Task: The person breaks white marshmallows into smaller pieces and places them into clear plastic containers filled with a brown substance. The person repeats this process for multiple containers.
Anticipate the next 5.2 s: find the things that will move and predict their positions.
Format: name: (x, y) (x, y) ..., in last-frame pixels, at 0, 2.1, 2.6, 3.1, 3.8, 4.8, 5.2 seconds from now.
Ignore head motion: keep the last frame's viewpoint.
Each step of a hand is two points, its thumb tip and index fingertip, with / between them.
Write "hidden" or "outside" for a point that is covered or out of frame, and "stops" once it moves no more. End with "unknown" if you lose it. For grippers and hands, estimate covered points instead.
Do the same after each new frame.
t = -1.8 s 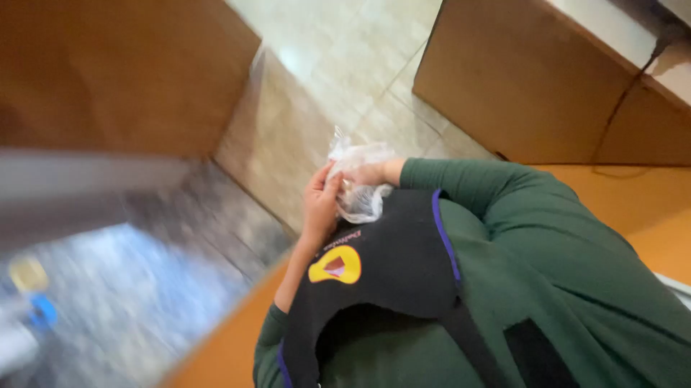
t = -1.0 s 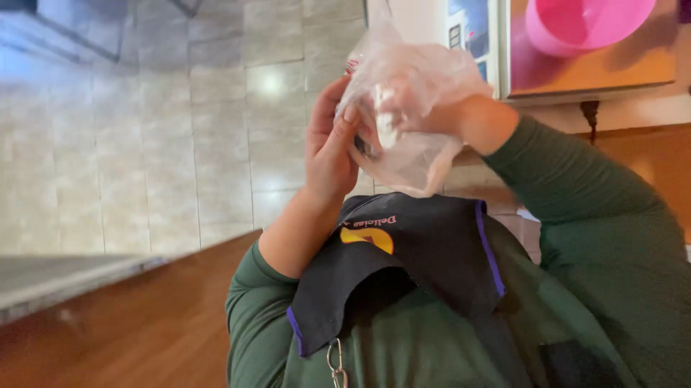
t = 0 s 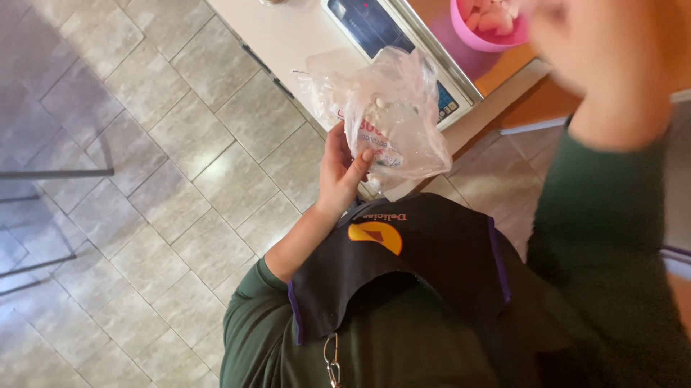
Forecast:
clear plastic bag of marshmallows: (380, 119) outside stops
pink plastic bowl: (491, 19) (491, 19) (425, 24) (364, 29) outside outside outside
handful of white marshmallows: (491, 16) hidden hidden outside outside outside outside
left hand: (370, 152)/(351, 121) (147, 171)/(147, 164) outside outside outside outside outside

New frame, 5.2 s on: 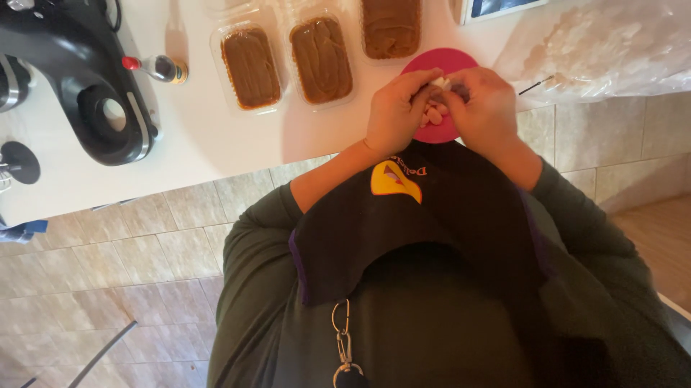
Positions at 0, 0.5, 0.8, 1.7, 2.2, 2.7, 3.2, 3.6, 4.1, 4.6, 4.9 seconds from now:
handful of white marshmallows: (437, 102) (437, 102) (439, 100) (439, 88) (437, 87) (437, 86) (437, 88) (445, 81) (451, 86) (452, 83) (443, 90)
left hand: (433, 89)/(440, 72) (430, 96)/(442, 73) (429, 103)/(426, 92) (450, 60)/(451, 55) (436, 62)/(438, 58) (450, 59)/(460, 36) (453, 55)/(464, 50) (448, 68)/(457, 56) (446, 86)/(440, 83) (464, 72)/(475, 49) (458, 68)/(465, 68)
right hand: (444, 89)/(452, 81) (457, 88)/(458, 80) (455, 85)/(456, 81) (463, 62)/(460, 54) (469, 79)/(472, 78) (462, 65)/(461, 47) (454, 67)/(474, 63) (461, 73)/(474, 67) (467, 90)/(475, 75) (476, 72)/(483, 69) (467, 79)/(477, 70)

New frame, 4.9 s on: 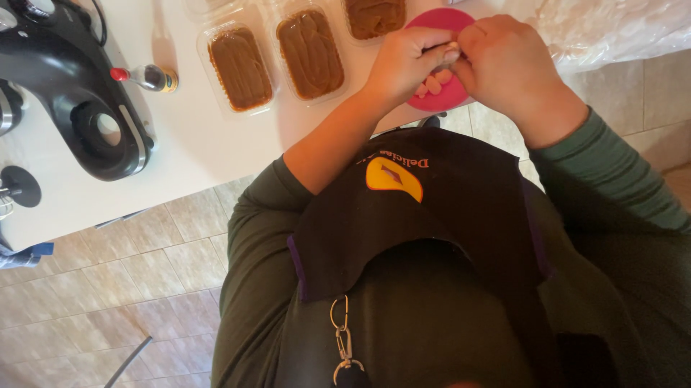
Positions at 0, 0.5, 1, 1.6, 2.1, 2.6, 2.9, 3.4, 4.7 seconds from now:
handful of white marshmallows: (438, 75) (438, 71) (431, 63) (444, 70) (452, 59) (449, 78) (439, 78) (437, 85) (440, 83)
left hand: (453, 51)/(459, 50) (445, 54)/(440, 49) (443, 46)/(439, 34) (442, 76)/(454, 59) (448, 73)/(444, 66) (440, 82)/(450, 65) (440, 57)/(448, 45) (457, 45)/(440, 50) (452, 48)/(450, 53)
right hand: (462, 62)/(472, 51) (450, 79)/(463, 72) (431, 89)/(435, 80) (463, 51)/(459, 40) (453, 43)/(464, 40) (471, 39)/(478, 40) (451, 75)/(457, 49) (465, 58)/(472, 48) (457, 66)/(466, 58)

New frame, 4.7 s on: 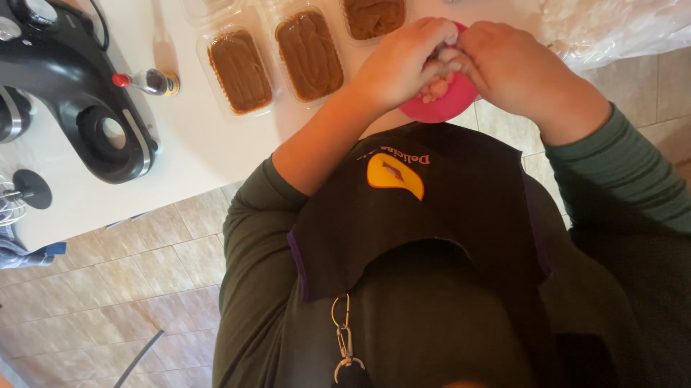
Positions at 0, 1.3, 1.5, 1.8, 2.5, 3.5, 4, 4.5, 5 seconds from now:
handful of white marshmallows: (438, 82) (434, 83) (433, 83) (430, 83) (429, 78) (442, 73) (449, 78) (435, 83) (424, 92)
left hand: (449, 47)/(447, 51) (439, 87)/(443, 82) (436, 75)/(449, 51) (450, 44)/(464, 27) (438, 42)/(429, 35) (438, 76)/(434, 60) (433, 83)/(434, 59) (435, 51)/(430, 48) (433, 47)/(422, 42)
right hand: (455, 64)/(465, 55) (473, 51)/(475, 45) (472, 67)/(468, 52) (451, 57)/(465, 47) (469, 58)/(461, 34) (453, 64)/(451, 62) (470, 66)/(455, 46) (465, 60)/(455, 43) (409, 68)/(416, 92)

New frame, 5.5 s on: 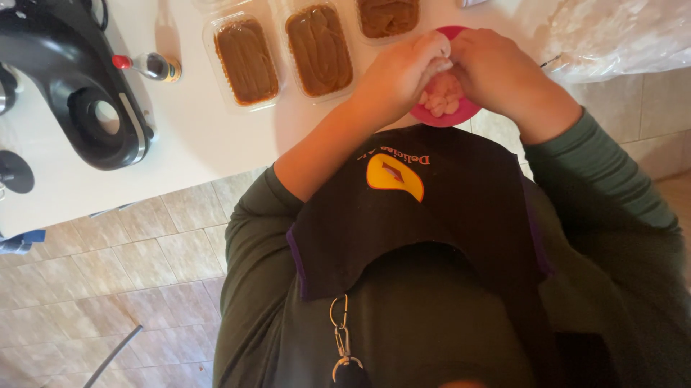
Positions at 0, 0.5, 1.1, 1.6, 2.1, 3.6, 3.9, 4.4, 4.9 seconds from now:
handful of white marshmallows: (441, 92) (447, 92) (450, 83) (444, 95) (441, 94) (440, 92) (440, 88) (433, 95) (453, 84)
left hand: (445, 64)/(440, 54) (454, 72)/(447, 63) (432, 88)/(425, 84) (457, 59)/(454, 55) (455, 67)/(458, 57) (450, 52)/(456, 57) (443, 57)/(444, 40) (437, 60)/(438, 49) (460, 75)/(463, 39)
right hand: (450, 72)/(447, 62) (469, 69)/(468, 68) (478, 75)/(471, 56) (461, 75)/(475, 70) (460, 83)/(464, 71) (450, 67)/(472, 62) (461, 76)/(467, 66) (436, 93)/(440, 77) (483, 46)/(479, 36)

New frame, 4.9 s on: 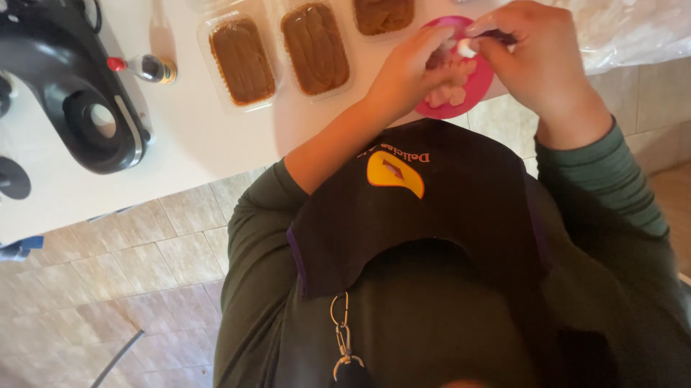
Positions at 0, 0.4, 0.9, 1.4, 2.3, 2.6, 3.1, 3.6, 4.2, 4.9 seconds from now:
pink plastic bowl: (449, 68) (449, 68) (449, 68) (449, 68) (428, 5) outside outside outside (478, 52) (463, 57)
handful of white marshmallows: (450, 81) (448, 82) (449, 87) (453, 83) outside outside (394, 0) stops
left hand: (457, 71)/(459, 35) (457, 39)/(468, 24) (456, 60)/(456, 47) (440, 79)/(446, 65) (355, 48)/(338, 16) (343, 47)/(327, 18) (342, 35)/(327, 6) (352, 33)/(338, 8) (405, 35)/outside (386, 5)/outside
right hand: (479, 41)/(475, 32) (477, 45)/(476, 36) (477, 60)/(474, 49) (490, 59)/(493, 35) (457, 32)/outside (409, 11)/outside (407, 9)/outside (437, 13)/outside (525, 52)/(518, 41) outside

